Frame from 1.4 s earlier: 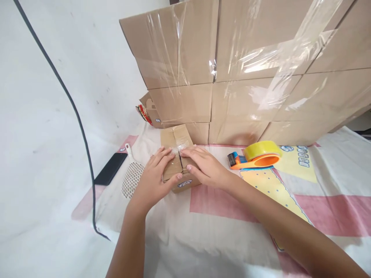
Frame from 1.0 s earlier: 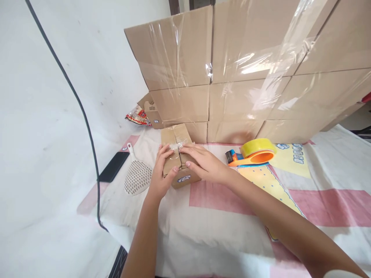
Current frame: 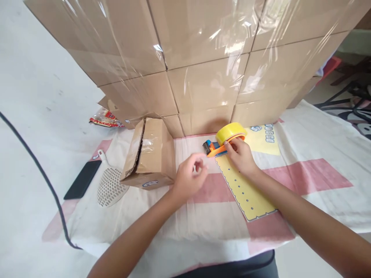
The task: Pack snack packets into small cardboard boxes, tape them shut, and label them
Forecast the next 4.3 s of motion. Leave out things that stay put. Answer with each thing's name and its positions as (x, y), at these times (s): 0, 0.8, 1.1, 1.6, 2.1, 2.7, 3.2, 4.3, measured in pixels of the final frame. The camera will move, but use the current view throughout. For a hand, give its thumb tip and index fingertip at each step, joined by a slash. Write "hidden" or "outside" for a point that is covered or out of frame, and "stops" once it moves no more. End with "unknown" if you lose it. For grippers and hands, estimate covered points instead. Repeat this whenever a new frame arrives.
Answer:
orange and blue tape dispenser with yellow roll: (225, 140) (223, 147) (226, 147) (227, 146) (237, 142) (233, 149) (240, 155) (238, 148)
strip of clear tape: hidden hidden hidden (221, 168) (237, 172) (234, 185) (240, 178) (232, 185)
left hand: (205, 166)/(206, 158) (216, 160)/(213, 173) (219, 162)/(219, 174) (222, 167)/(221, 181) (239, 180)/(234, 201) (231, 193)/(229, 214) (242, 182)/(234, 199) (230, 188)/(228, 204)
right hand: (225, 141)/(228, 148) (228, 146)/(225, 152) (237, 140)/(234, 150) (239, 137)/(235, 147) (251, 130)/(245, 143) (244, 135)/(241, 147) (244, 148)/(253, 153) (249, 137)/(243, 146)

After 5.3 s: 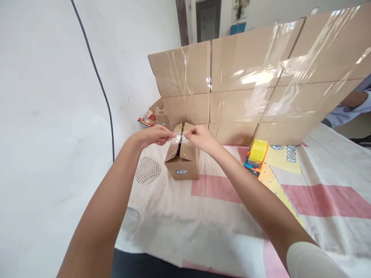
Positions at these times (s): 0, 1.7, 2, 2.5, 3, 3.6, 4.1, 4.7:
small cardboard box with purple packet: (183, 154) (188, 151) stops
strip of clear tape: (179, 137) (190, 141) stops
left hand: (179, 137)/(165, 139) (178, 144)/(177, 145) (181, 154)/(179, 144) (219, 189)/(222, 182) (260, 222)/(266, 206) (259, 218)/(264, 206) stops

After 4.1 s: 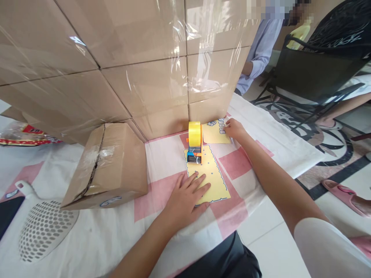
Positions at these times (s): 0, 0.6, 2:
small blue and white label sticker: (222, 123) (221, 120) (86, 221)
left hand: (208, 204)/(212, 186) (208, 203)/(211, 187) (106, 205)/(94, 170)
right hand: (225, 129)/(225, 125) (226, 121)/(223, 119) (113, 202)/(117, 201)

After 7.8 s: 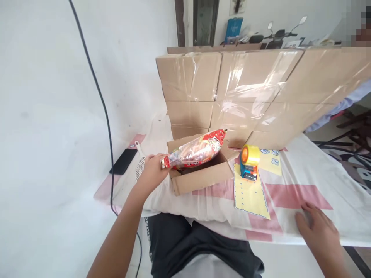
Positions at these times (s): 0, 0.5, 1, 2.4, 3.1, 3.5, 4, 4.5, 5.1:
long cardboard box: (202, 166) (202, 166) (192, 173) (191, 171) (189, 170) (197, 159) stops
red and clear snack packet: (195, 151) (194, 166) (200, 163) hidden hidden hidden hidden hidden hidden
left hand: (173, 162)/(174, 164) (170, 175)/(170, 179) (190, 175)/(191, 159) (176, 175)/(180, 159) (196, 181)/(194, 164) (207, 173)/(207, 165) (244, 176)/(237, 184) (242, 176)/(236, 184) (247, 176)/(243, 182)
right hand: (299, 214)/(299, 207) (250, 186)/(246, 179) (221, 158)/(218, 149) (216, 159)/(208, 160) (226, 160)/(220, 158) (254, 157)/(251, 160) (255, 161)/(251, 163) (252, 160)/(252, 168) (264, 163)/(259, 166)

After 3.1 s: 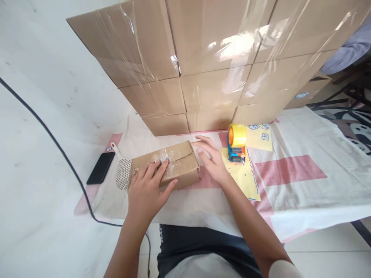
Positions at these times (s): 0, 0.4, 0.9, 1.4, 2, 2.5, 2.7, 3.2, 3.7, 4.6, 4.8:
orange and blue tape dispenser with yellow roll: (237, 143) (236, 143) (233, 147) (230, 147) (239, 143) (237, 146) (236, 145) (239, 144) (247, 141) (240, 145) (242, 144)
long cardboard box: (165, 168) (172, 153) (163, 152) stops
strip of clear tape: hidden hidden hidden hidden hidden hidden (232, 167) (234, 169) (240, 171) stops
left hand: (174, 179)/(169, 161) (185, 168)/(183, 159) (229, 162)/(224, 171) (227, 162)/(223, 171) (234, 160)/(230, 168) (232, 167)/(229, 175) (232, 171)/(229, 180) (233, 176)/(229, 185) (243, 165)/(238, 170) (241, 171)/(239, 181) (244, 174)/(241, 186)
right hand: (203, 150)/(197, 149) (239, 138)/(238, 142) (240, 143)/(237, 145) (237, 142)/(238, 150) (250, 143)/(245, 147) (247, 141)/(244, 148) (247, 139)/(245, 146) (250, 138)/(249, 146) (263, 136)/(253, 142) (252, 137)/(249, 146) (255, 135)/(251, 145)

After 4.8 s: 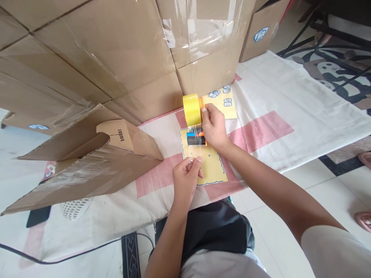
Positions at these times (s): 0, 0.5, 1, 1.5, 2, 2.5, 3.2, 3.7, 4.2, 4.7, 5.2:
orange and blue tape dispenser with yellow roll: (194, 120) (199, 121) (217, 103) (203, 109) stops
long cardboard box: (96, 161) (96, 161) (96, 161) (96, 161) (96, 161) (96, 161) (100, 169) (102, 166) (107, 167) (114, 163) (107, 167)
strip of clear tape: (195, 153) (199, 151) (194, 152) (138, 184) (9, 213) outside (38, 171) (5, 171) (42, 185) (63, 176) (84, 180)
left hand: (201, 157)/(200, 173) (204, 154)/(205, 167) (197, 156)/(199, 164) (154, 181)/(163, 191) (26, 208)/(81, 179) outside (108, 180)/(100, 161) (111, 181)/(97, 157) (106, 191)/(94, 179) (105, 191)/(99, 176) (95, 199)/(76, 184)
right hand: (201, 104)/(204, 118) (205, 101)/(206, 117) (232, 87)/(222, 99) (143, 177)/(154, 181) (40, 181)/(58, 188) outside (12, 133)/(32, 126) outside/(28, 172) (66, 169)/(75, 170) (88, 160)/(80, 134) (123, 136)/(135, 135)

